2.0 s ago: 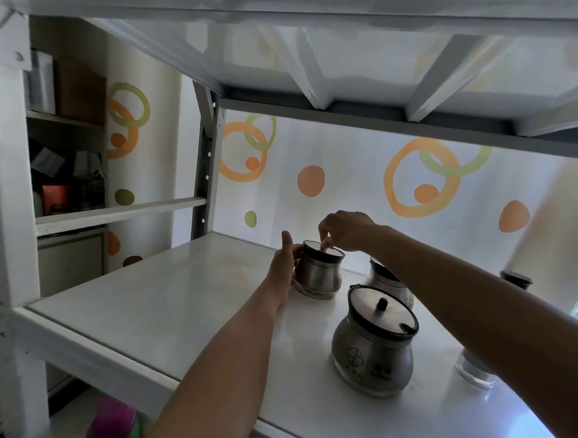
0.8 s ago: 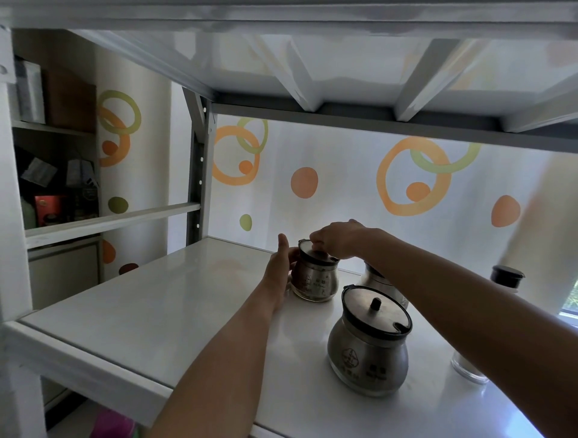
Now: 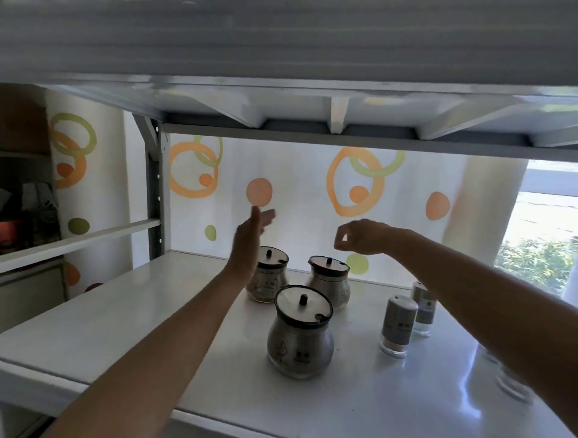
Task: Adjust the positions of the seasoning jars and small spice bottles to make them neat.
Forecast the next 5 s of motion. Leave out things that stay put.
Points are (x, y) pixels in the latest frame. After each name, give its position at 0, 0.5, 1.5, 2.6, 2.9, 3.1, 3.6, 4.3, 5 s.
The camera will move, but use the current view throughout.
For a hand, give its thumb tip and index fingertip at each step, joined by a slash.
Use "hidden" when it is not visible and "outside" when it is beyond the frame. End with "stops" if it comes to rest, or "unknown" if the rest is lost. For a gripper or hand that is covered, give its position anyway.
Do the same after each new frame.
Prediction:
small steel and glass spice shaker: (515, 382) (515, 382) (515, 382) (515, 382) (515, 382) (518, 360) (483, 352) stops
small steel and glass spice shaker: hidden (509, 324) (509, 324) (509, 324) (509, 324) (509, 324) (509, 324) (500, 334) (506, 333)
left hand: (252, 208)/(276, 212) (324, 221)/(322, 256) (318, 222)/(320, 256) (459, 282)/(458, 288) (502, 294)/(497, 305) (499, 297)/(519, 323) (468, 284)/(486, 313) (460, 271)/(480, 306) (462, 221)/(481, 232)
right hand: (332, 244)/(336, 245) (333, 258)/(329, 257) (318, 254)/(318, 256) (478, 288)/(475, 285) (540, 344)/(519, 322) (540, 352)/(521, 333) (503, 344)/(484, 321) (499, 315)/(491, 301) outside

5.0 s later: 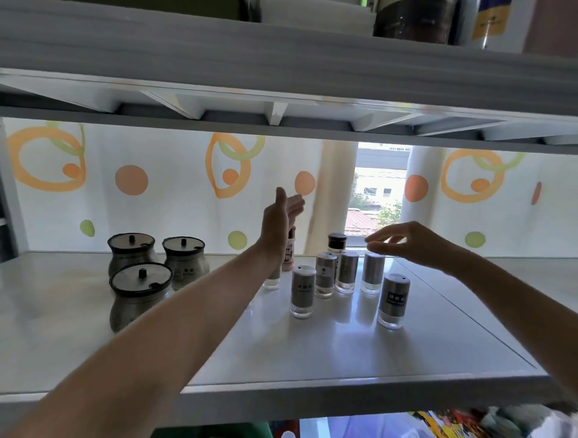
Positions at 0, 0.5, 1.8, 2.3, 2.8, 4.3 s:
left hand: (279, 192)/(302, 199) (371, 260)/(397, 282) (359, 262)/(372, 270) (356, 261)/(380, 269) (358, 264)/(380, 271) (360, 262)/(376, 272)
right hand: (368, 247)/(364, 241) (390, 289)/(391, 282) (381, 285)/(381, 279) (373, 287)/(377, 275) (375, 290)/(374, 268) (369, 289)/(376, 282)

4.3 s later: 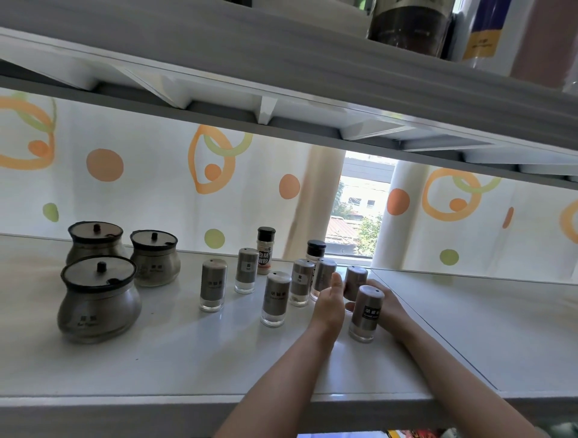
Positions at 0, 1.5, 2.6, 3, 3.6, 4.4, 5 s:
round steel seasoning jar with lid: (99, 299) (99, 299) (99, 299) (99, 299) (99, 299) (96, 309) (82, 334)
left hand: (337, 271)/(352, 282) (335, 307)/(325, 278) (332, 310)/(331, 285) (329, 284)/(328, 266) (166, 235)/(159, 214) (94, 250)/(110, 250) (63, 263)/(96, 272)
right hand: (344, 299)/(351, 293) (331, 270)/(323, 261) (317, 268)/(342, 264) (337, 209)/(346, 238) (248, 222)/(255, 223) (90, 277)/(131, 284) (77, 296)/(118, 310)

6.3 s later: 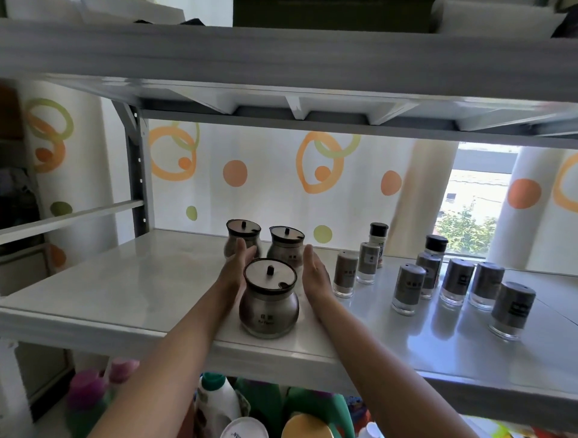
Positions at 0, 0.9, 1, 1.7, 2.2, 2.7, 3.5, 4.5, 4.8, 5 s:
round steel seasoning jar with lid: (243, 236) (243, 236) (243, 236) (243, 236) (243, 236) (243, 236) (243, 236) (246, 240) (263, 236) (275, 235)
round steel seasoning jar with lid: (286, 247) (284, 249) (283, 249) (279, 252) stops
left hand: (252, 230)/(271, 258) (249, 240)/(272, 254) (247, 243)/(267, 253) (235, 247)/(255, 273) (234, 251)/(259, 276) (231, 249)/(259, 269) (226, 248)/(251, 260) (227, 224)/(245, 237) (237, 225)/(257, 235) (241, 228)/(261, 243)
right hand: (308, 245)/(298, 245) (313, 241)/(293, 250) (315, 244)/(293, 253) (316, 256)/(295, 268) (316, 258)/(294, 271) (315, 259)/(294, 274) (319, 258)/(301, 267) (311, 238)/(307, 241) (308, 235)/(303, 242) (308, 235)/(299, 246)

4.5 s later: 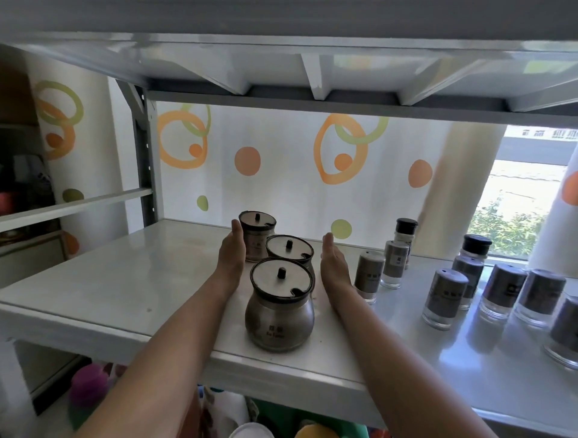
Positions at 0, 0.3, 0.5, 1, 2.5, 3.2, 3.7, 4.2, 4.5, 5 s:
round steel seasoning jar with lid: (256, 234) (276, 230) (288, 230) (295, 232) (302, 235) (314, 245) stops
small steel and glass spice shaker: (368, 275) (368, 275) (368, 275) (368, 275) (368, 275) (368, 275) (368, 275) (374, 278) (367, 287) (351, 311)
left hand: (236, 216)/(256, 231) (246, 218)/(269, 229) (251, 221)/(273, 238) (257, 224)/(275, 244) (259, 227)/(273, 248) (223, 215)/(236, 225) (366, 265)/(352, 229) (370, 302)/(396, 291) (365, 326)/(381, 297) (351, 363)/(367, 315)
right hand: (330, 234)/(324, 237) (326, 230)/(320, 238) (326, 230)/(315, 242) (333, 232)/(314, 243) (332, 233)/(310, 246) (325, 279)/(317, 280) (393, 314)/(385, 286) (398, 312)/(373, 273) (399, 322)/(371, 276) (387, 357)/(353, 304)

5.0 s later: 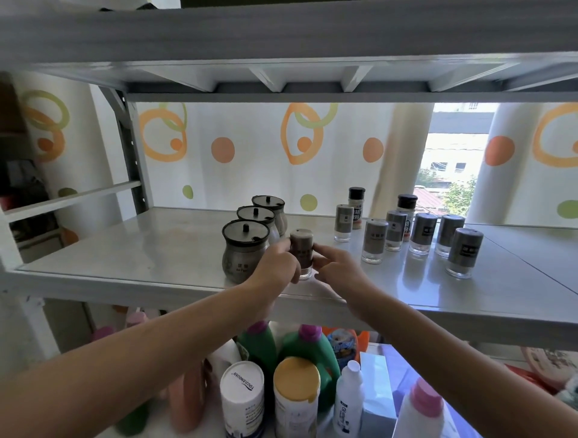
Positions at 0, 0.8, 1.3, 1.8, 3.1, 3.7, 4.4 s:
small steel and glass spice shaker: (374, 240) (374, 240) (374, 239) (364, 244) (326, 258) stops
left hand: (293, 279)/(309, 251) (357, 298)/(354, 243) (378, 259)/(372, 227) (359, 263)/(355, 221) (303, 235)/(330, 244) (298, 212)/(323, 202) (322, 204)/(339, 198)
right hand: (324, 279)/(302, 248) (384, 272)/(375, 240) (380, 263)/(376, 230) (377, 270)/(364, 234) (319, 267)/(328, 253) (360, 236)/(357, 250) (339, 229)/(351, 208)

